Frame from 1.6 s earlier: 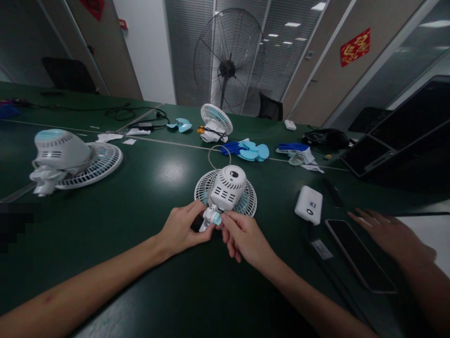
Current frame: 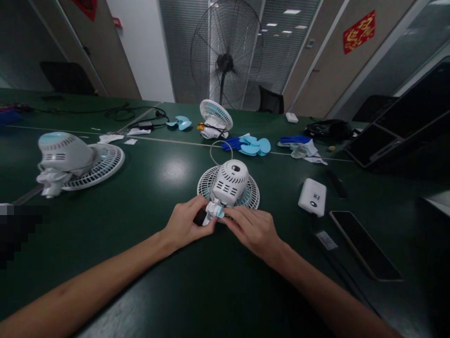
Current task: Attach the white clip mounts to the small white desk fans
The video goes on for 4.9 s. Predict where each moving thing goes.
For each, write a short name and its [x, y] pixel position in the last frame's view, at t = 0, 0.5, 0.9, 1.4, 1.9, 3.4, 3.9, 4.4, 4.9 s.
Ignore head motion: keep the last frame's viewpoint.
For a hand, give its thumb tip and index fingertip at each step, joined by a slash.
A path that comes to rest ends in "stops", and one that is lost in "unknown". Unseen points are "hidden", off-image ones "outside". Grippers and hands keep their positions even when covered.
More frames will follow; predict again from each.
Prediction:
right hand: [226, 221]/[223, 214] [224, 221]/[222, 214] [221, 216]/[220, 219] [224, 215]/[220, 222] [222, 217]/[221, 225] [224, 217]/[225, 223] [224, 219]/[226, 220] [226, 221]/[223, 215] [227, 221]/[221, 216]

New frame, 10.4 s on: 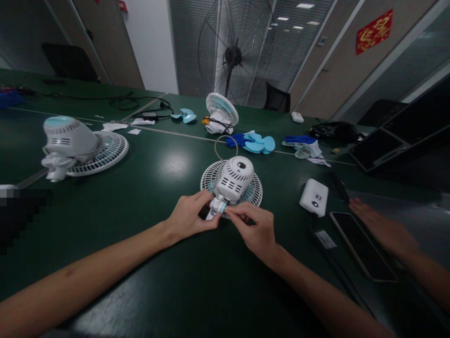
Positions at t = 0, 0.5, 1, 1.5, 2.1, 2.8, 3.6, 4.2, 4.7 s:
small white desk fan with dark hole in motor cap: [233, 180] [233, 181] [233, 181] [233, 180] [219, 171] [157, 128] stops
light blue tightening knob: [222, 207] [222, 207] [223, 207] [222, 203] [195, 177] [149, 136] stops
left hand: [218, 214]/[214, 207] [218, 215]/[214, 208] [217, 214]/[214, 208] [216, 212]/[216, 196] [200, 183]/[201, 173] [158, 139]/[148, 132] [108, 159]/[94, 147] [117, 152]/[97, 145] [121, 152]/[101, 145]
right hand: [230, 213]/[226, 212] [229, 213]/[226, 212] [227, 210]/[226, 209] [229, 206]/[226, 211] [233, 207]/[230, 222] [230, 211]/[227, 225] [224, 215]/[224, 229] [222, 218]/[223, 230] [221, 218]/[222, 231]

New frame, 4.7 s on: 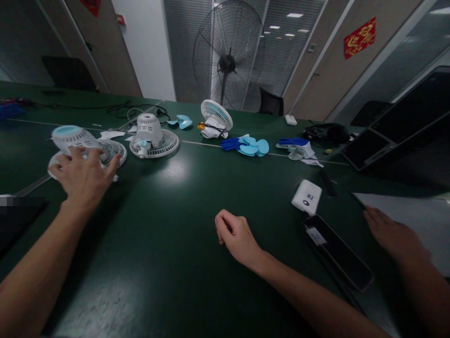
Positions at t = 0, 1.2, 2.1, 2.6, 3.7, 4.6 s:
small white desk fan with blue motor cap: [86, 150] [204, 197] [225, 185] [223, 184] stops
white plastic clip mount: hidden hidden [218, 250] [218, 250] [201, 216] [208, 213]
left hand: [119, 159]/[100, 152] [222, 254]/[223, 257] [173, 163]/[173, 158] [217, 237]/[223, 227] [207, 215]/[201, 210] [213, 224]/[208, 207]
right hand: [216, 219]/[216, 232] [230, 232]/[223, 230] [229, 219]/[226, 219] [231, 222]/[222, 217] [218, 217]/[225, 213] [221, 215]/[217, 208]

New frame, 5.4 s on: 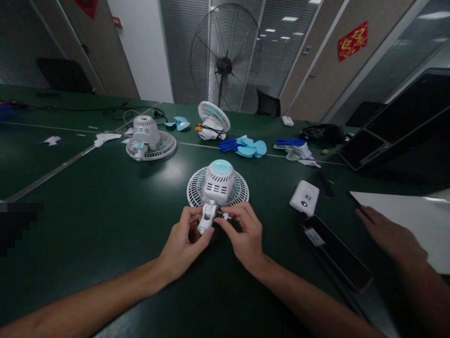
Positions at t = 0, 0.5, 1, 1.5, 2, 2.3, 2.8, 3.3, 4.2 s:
left hand: [212, 227]/[206, 214] [209, 229]/[208, 214] [209, 229]/[206, 215] [210, 223]/[202, 212] [208, 225]/[201, 216] [206, 221]/[199, 212] [204, 219]/[198, 212] stops
right hand: [220, 218]/[222, 211] [222, 220]/[216, 209] [219, 219]/[218, 211] [220, 219]/[215, 209] [220, 215]/[217, 219] [219, 221]/[215, 214] [219, 219]/[215, 212] [218, 219]/[213, 211] [218, 217]/[214, 220]

